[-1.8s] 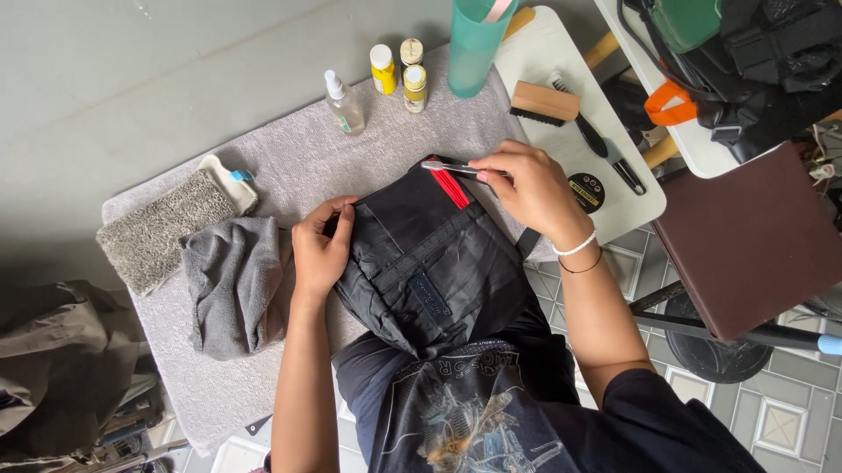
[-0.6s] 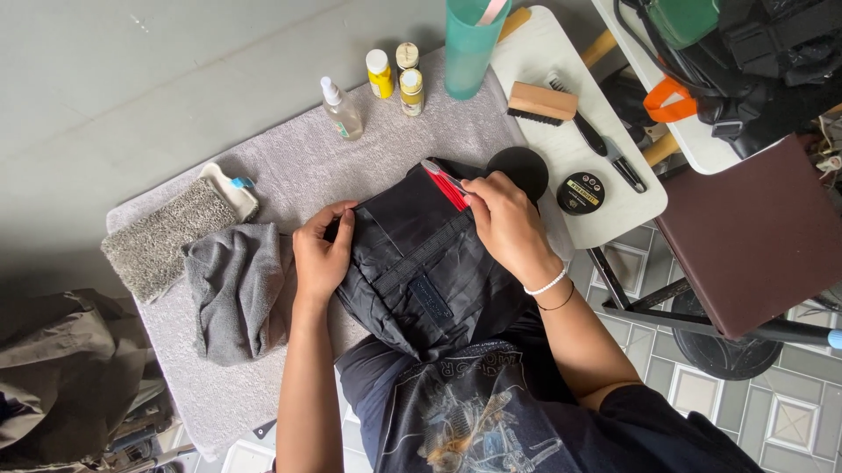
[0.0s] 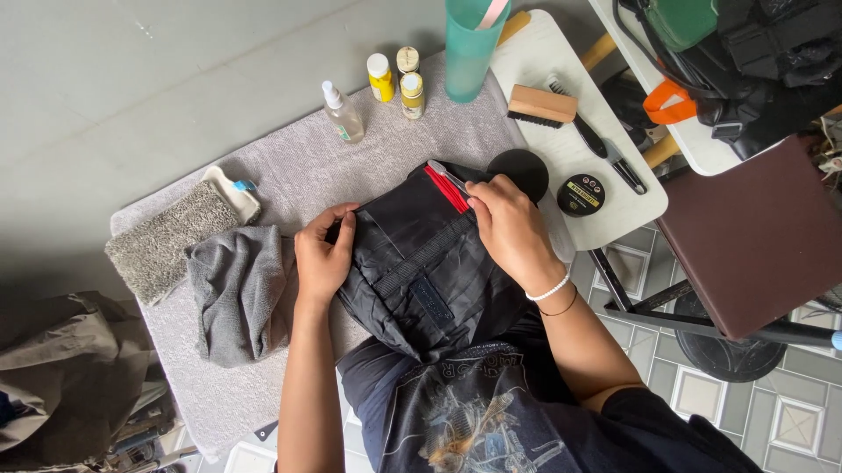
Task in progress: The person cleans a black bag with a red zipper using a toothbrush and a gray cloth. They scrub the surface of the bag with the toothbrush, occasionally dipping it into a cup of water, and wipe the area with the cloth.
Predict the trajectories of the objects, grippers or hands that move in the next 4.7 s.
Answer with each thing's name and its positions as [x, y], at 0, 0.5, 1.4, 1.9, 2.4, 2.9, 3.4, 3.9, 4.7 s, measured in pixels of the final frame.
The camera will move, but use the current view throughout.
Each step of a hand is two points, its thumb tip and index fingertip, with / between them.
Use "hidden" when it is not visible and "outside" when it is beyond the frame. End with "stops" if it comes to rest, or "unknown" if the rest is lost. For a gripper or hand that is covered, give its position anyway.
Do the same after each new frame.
clear gray toothbrush: [454, 180] [536, 145] [498, 21] [500, 148] [481, 218] [478, 211] [485, 216] [470, 202] [444, 184]
right hand: [473, 200]/[467, 192] [544, 157]/[534, 140] [529, 16]/[536, 47] [522, 157]/[508, 153] [501, 234]/[492, 229] [496, 227]/[491, 227] [504, 235]/[500, 232] [489, 220]/[484, 215] [461, 199]/[455, 193]

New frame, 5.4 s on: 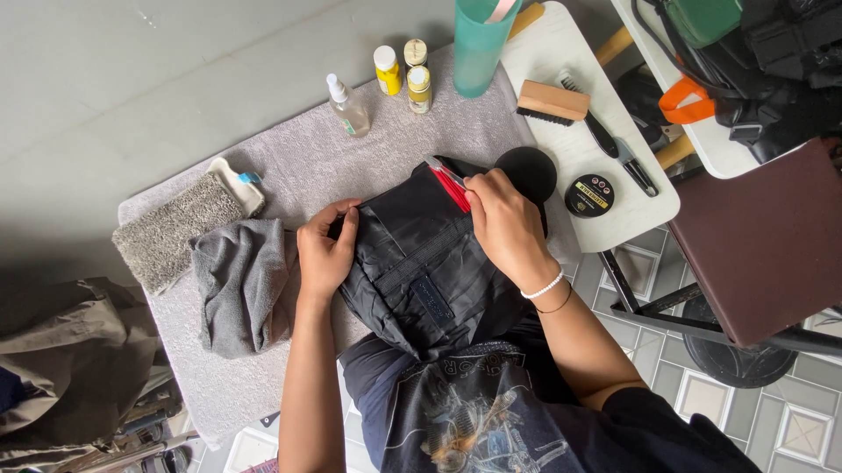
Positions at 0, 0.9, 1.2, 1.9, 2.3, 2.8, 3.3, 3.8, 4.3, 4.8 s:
clear gray toothbrush: [453, 176] [469, 188] [474, 200] [488, 215] [490, 209] [488, 215] [492, 210] [484, 218] [481, 224] [474, 226]
right hand: [469, 194]/[465, 190] [491, 206]/[489, 210] [497, 217]/[494, 222] [511, 231]/[508, 237] [513, 222]/[510, 229] [510, 229]/[507, 236] [515, 227]/[513, 226] [508, 234]/[503, 234] [506, 232]/[502, 241] [502, 229]/[497, 235]

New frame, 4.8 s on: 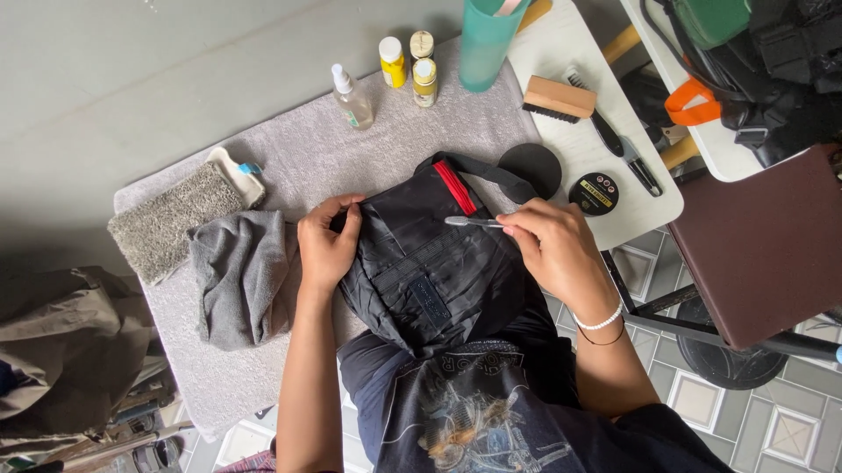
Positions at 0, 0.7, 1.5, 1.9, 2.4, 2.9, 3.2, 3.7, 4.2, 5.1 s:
clear gray toothbrush: [476, 222] [423, 244] [429, 252] [449, 246] [470, 198] [485, 168] [475, 167] [476, 164] [475, 166] [481, 163]
gray cloth: [239, 277] [239, 277] [239, 277] [239, 277] [240, 264] [425, 203] [421, 207] [353, 204] [401, 205] [360, 260]
left hand: [351, 203]/[363, 193] [351, 206]/[361, 196] [351, 208]/[359, 197] [352, 209]/[361, 199] [284, 267]/[190, 247] [429, 233]/[428, 185] [444, 232]/[445, 199] [377, 209]/[368, 188] [423, 219]/[417, 189] [385, 268]/[383, 252]
right hand: [505, 226]/[500, 231] [451, 249]/[445, 253] [458, 261]/[453, 266] [479, 252]/[471, 254] [491, 217]/[485, 206] [490, 203]/[487, 191] stops

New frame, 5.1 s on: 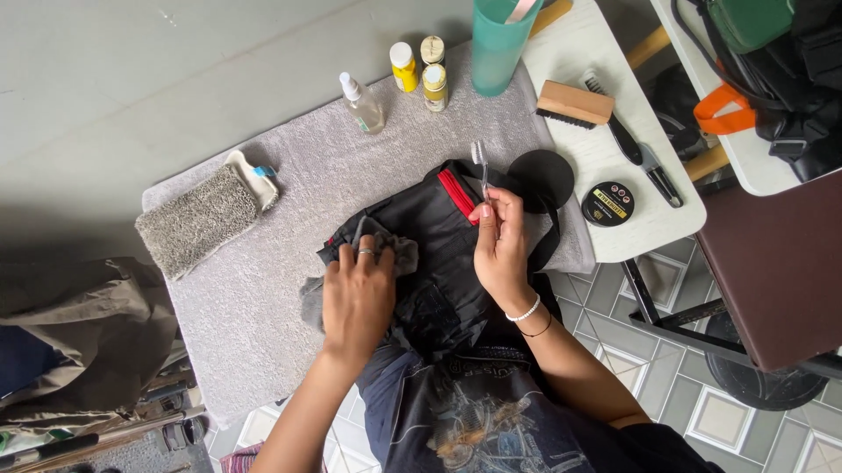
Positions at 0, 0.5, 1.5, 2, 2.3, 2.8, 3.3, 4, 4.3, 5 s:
clear gray toothbrush: [484, 171] [477, 177] [455, 189] [534, 70] [518, 14] outside [375, 222] [363, 235] [362, 247] [368, 248]
gray cloth: [363, 263] [241, 290] [228, 314] stops
black bag with red zipper: [429, 260] [429, 260] [420, 271] [428, 270] [426, 275] [427, 274] [427, 266] [423, 267] [425, 269] [413, 273]
left hand: [387, 272]/[386, 256] [263, 298]/[234, 277] [341, 255]/[329, 257] [339, 258]/[330, 251] [335, 257]/[330, 288] [335, 254]/[326, 290] [333, 251]/[346, 252] [333, 248]/[347, 248] [333, 246]/[348, 244] [321, 243]/[339, 238]
right hand: [487, 207]/[485, 193] [483, 210]/[482, 196] [468, 216]/[465, 203] [561, 101]/[553, 84] [581, 17]/[553, 21] outside/[557, 8] [411, 228]/[390, 225] [394, 239]/[377, 234] [392, 244]/[376, 238] [398, 248]/[380, 243]

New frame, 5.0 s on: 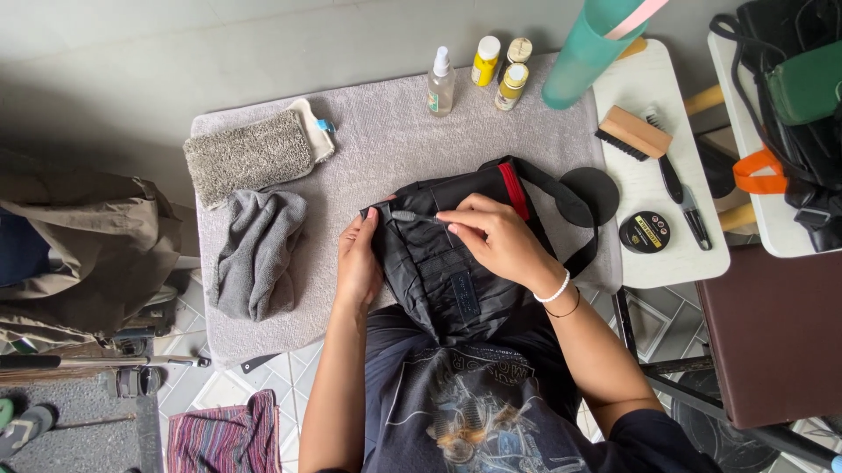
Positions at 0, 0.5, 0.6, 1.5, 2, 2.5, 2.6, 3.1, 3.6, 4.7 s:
clear gray toothbrush: [424, 218] [433, 202] [428, 218] [444, 211] [451, 199] [453, 199] [454, 220] [624, 26] [637, 20] [424, 223]
left hand: [375, 205]/[391, 205] [373, 205]/[391, 204] [374, 205]/[391, 205] [373, 204]/[391, 208] [373, 205]/[390, 206] [375, 204]/[391, 205] [375, 204]/[391, 206] [379, 212]/[396, 213] [382, 215]/[390, 229] [373, 211]/[390, 220]
right hand: [453, 225]/[437, 217] [464, 214]/[447, 204] [459, 225]/[443, 217] [475, 219]/[458, 212] [483, 209]/[467, 203] [484, 209]/[472, 201] [485, 219]/[474, 215] [677, 35]/[651, 43] [681, 14]/[660, 35] [452, 215]/[439, 216]

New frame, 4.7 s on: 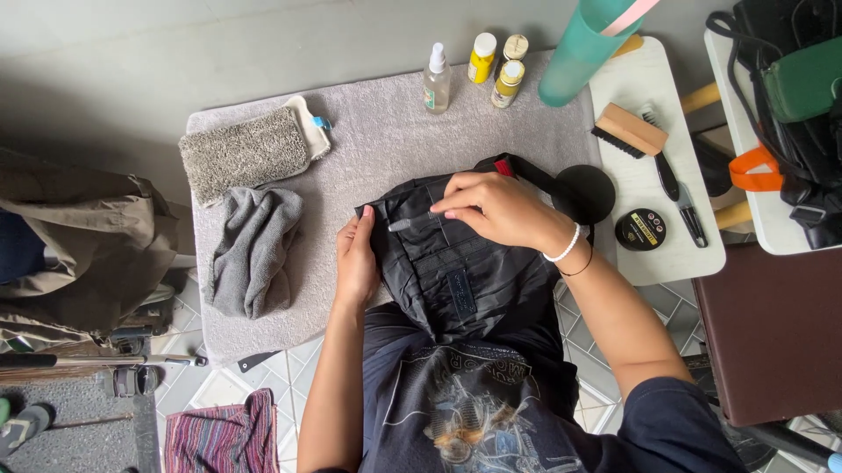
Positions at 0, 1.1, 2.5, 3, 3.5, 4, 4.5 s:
clear gray toothbrush: [420, 219] [426, 214] [439, 197] [447, 214] [449, 197] [444, 192] [431, 226]
right hand: [448, 211]/[435, 213] [453, 206]/[442, 207] [470, 194]/[457, 192] [478, 205]/[467, 206] [479, 190]/[474, 202] [475, 187]/[465, 190] [459, 218]/[446, 220]

